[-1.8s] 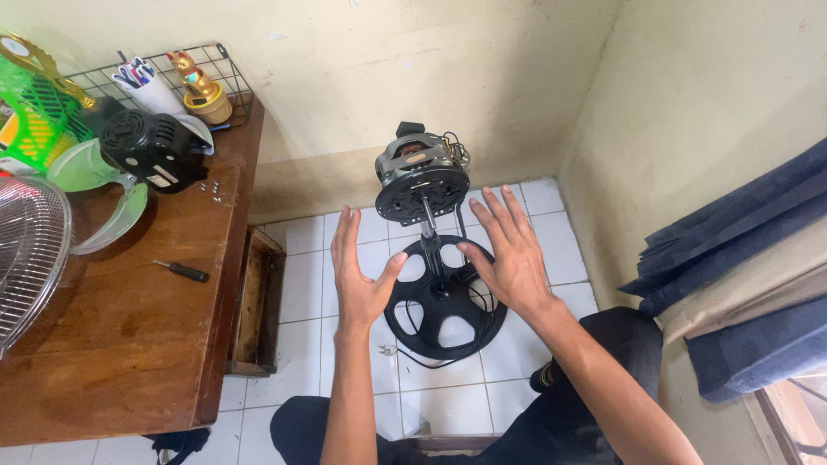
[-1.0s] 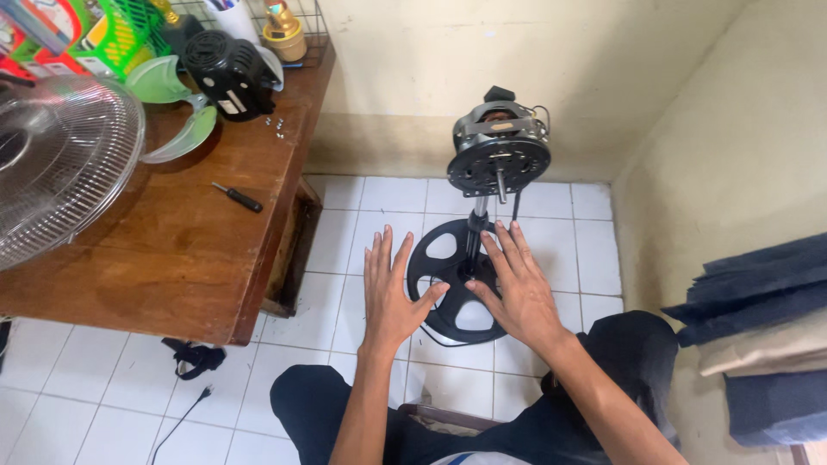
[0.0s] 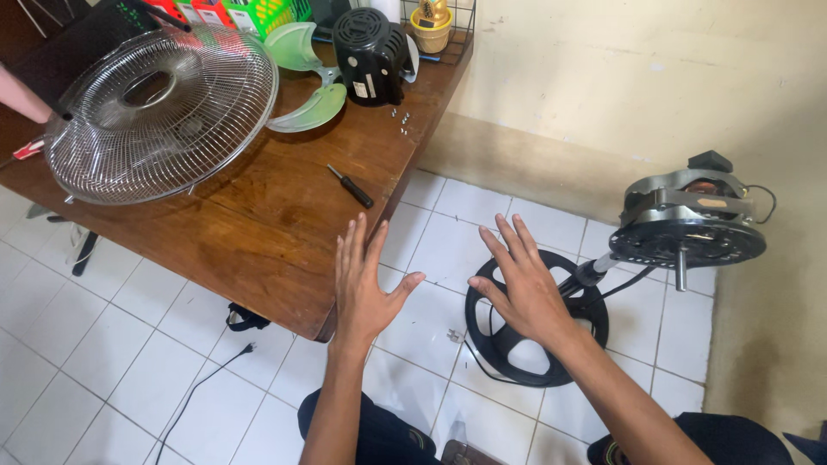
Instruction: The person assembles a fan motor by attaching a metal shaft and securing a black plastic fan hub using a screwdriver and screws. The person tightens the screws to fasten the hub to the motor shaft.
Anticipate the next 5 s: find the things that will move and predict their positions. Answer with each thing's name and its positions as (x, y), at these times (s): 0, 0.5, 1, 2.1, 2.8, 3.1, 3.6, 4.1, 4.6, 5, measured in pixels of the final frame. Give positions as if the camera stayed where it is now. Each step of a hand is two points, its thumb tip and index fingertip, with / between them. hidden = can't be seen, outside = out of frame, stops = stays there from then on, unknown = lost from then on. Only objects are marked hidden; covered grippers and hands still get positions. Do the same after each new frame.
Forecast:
black-handled screwdriver: (350, 186) (350, 186) (350, 186) (350, 186) (350, 186) (350, 186) (350, 186) (356, 179) (368, 179) (466, 234)
left hand: (425, 277)/(382, 221) (416, 230)/(377, 178) (399, 163)/(380, 140) (410, 113)/(405, 111) (404, 113)/(400, 114) (363, 98)/(361, 97) (311, 150)/(314, 147) (326, 199)/(326, 200) (321, 200)/(319, 196) (327, 214)/(324, 212)
right hand: (470, 283)/(484, 229) (451, 233)/(461, 183) (432, 177)/(438, 142) (444, 144)/(421, 126) (444, 144)/(420, 123) (442, 147)/(421, 128) (398, 158)/(399, 146) (348, 191)/(364, 168) (368, 188)/(375, 181) (475, 252)/(476, 240)

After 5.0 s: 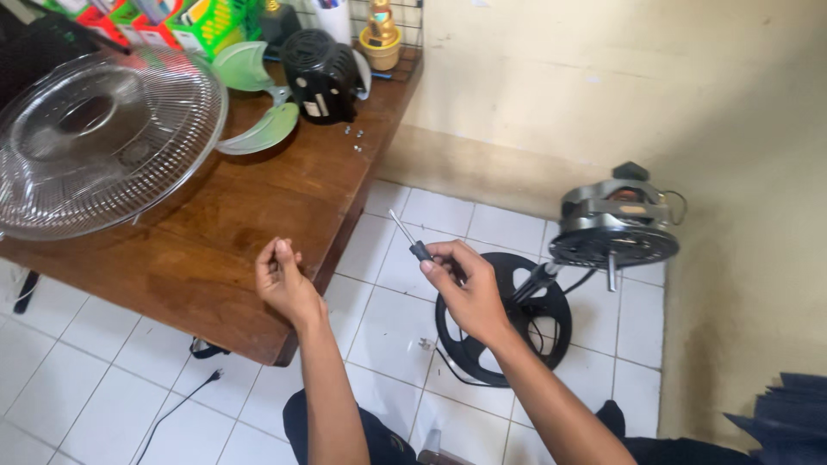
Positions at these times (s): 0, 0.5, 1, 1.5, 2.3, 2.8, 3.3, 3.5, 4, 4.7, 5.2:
black-handled screwdriver: (420, 249) (572, 330) (658, 407) (644, 440) (626, 434) (625, 420) (635, 404) (623, 401) (643, 431) (696, 447) (710, 330)
small silver screw: hidden (476, 280) (554, 325) (550, 361) (529, 361) (540, 346) (555, 336) (547, 335) (568, 343) (625, 357) (640, 269)
left hand: (283, 243)/(281, 241) (472, 284)/(473, 280) (550, 331)/(554, 317) (541, 358)/(550, 361) (527, 363)/(533, 359) (539, 348)/(546, 347) (552, 338)/(562, 334) (545, 336)/(554, 332) (562, 341)/(573, 339) (568, 330)/(567, 309) (552, 260)/(533, 235)
right hand: (425, 267)/(425, 256) (537, 338)/(534, 320) (608, 403)/(615, 396) (600, 439)/(608, 426) (595, 431)/(588, 425) (603, 415)/(570, 420) (587, 402)/(590, 392) (581, 401)/(591, 391) (600, 419)/(606, 374) (629, 421)/(629, 358) (647, 315)/(640, 265)

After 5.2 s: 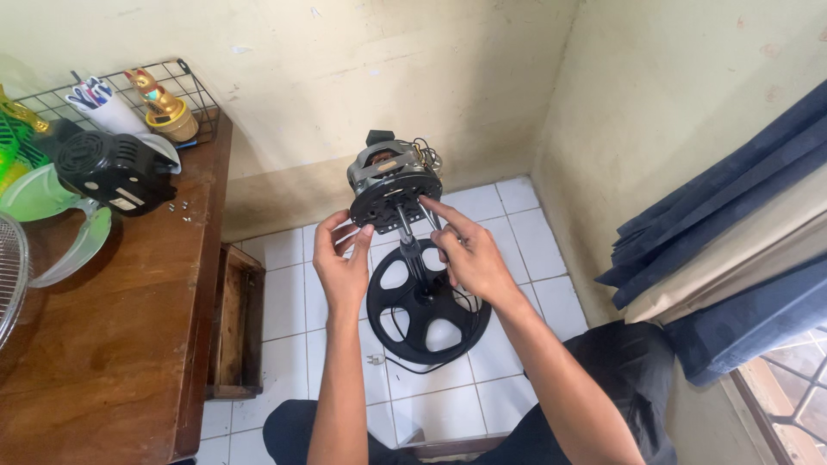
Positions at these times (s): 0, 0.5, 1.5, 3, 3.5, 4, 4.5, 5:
black-handled screwdriver: (438, 229) (433, 219) (436, 222) (443, 206) stops
small silver screw: (421, 203) (416, 192) (416, 187) (422, 179) (416, 176) stops
left hand: (371, 228)/(349, 214) (366, 224)/(358, 220) (367, 220)/(357, 219) (377, 214)/(361, 202) (407, 189)/(383, 144) (403, 184)/(387, 157) (384, 186)/(381, 166) (379, 181)/(378, 166)
right hand: (441, 237)/(423, 199) (437, 226)/(420, 191) (431, 230)/(442, 208) (440, 216)/(453, 202) stops

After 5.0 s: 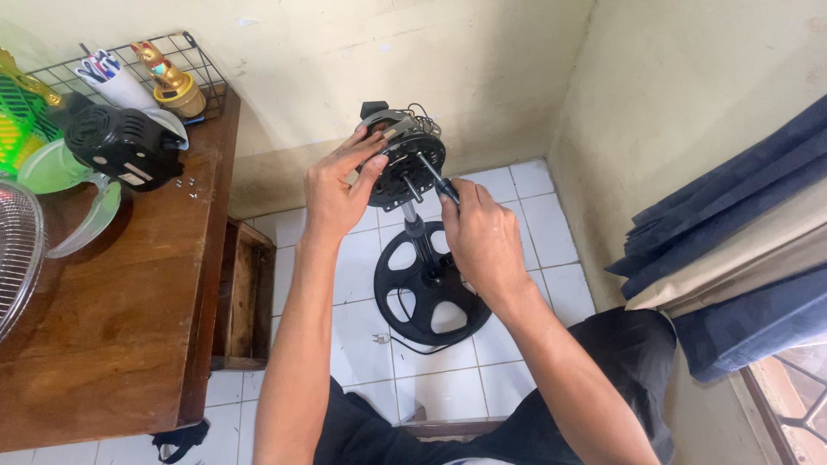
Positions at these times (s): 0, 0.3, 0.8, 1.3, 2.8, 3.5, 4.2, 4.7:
right hand: (445, 199)/(455, 184) (444, 200)/(449, 175) (449, 191)/(458, 174) (441, 188)/(457, 183) (439, 192)/(454, 184) (444, 205)/(446, 169) (446, 205)/(436, 173) (454, 207)/(438, 167)

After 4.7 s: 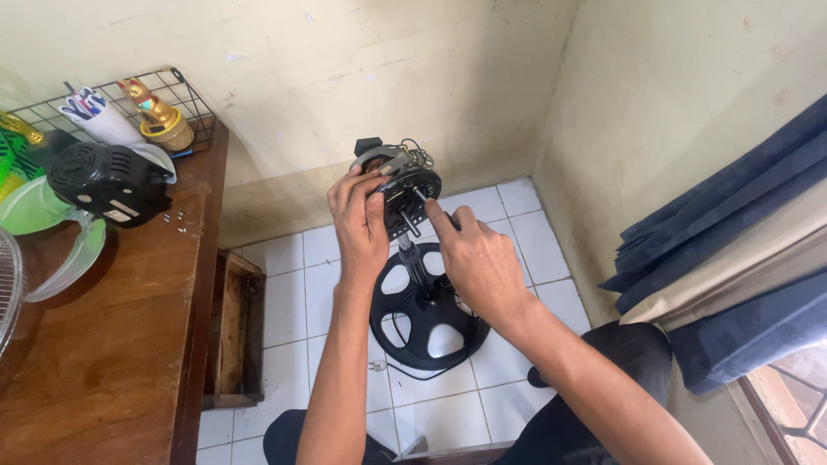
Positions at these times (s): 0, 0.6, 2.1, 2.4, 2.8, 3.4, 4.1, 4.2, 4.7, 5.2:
right hand: (451, 237)/(434, 198) (434, 226)/(429, 189) (459, 243)/(434, 202) (439, 230)/(429, 203) (448, 230)/(432, 200) (439, 225)/(430, 197) (435, 227)/(430, 199) (440, 232)/(435, 204) (438, 234)/(432, 198) (446, 234)/(436, 196)

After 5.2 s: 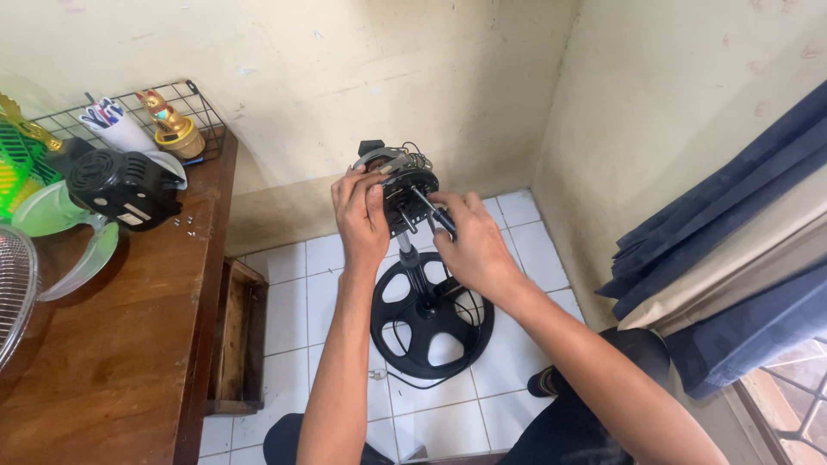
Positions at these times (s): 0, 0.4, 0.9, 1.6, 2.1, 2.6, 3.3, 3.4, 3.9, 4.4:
left hand: (378, 185)/(385, 177) (383, 188)/(388, 176) (380, 185)/(392, 179) (390, 186)/(391, 177) (402, 192)/(393, 176) (404, 185)/(401, 165) stops

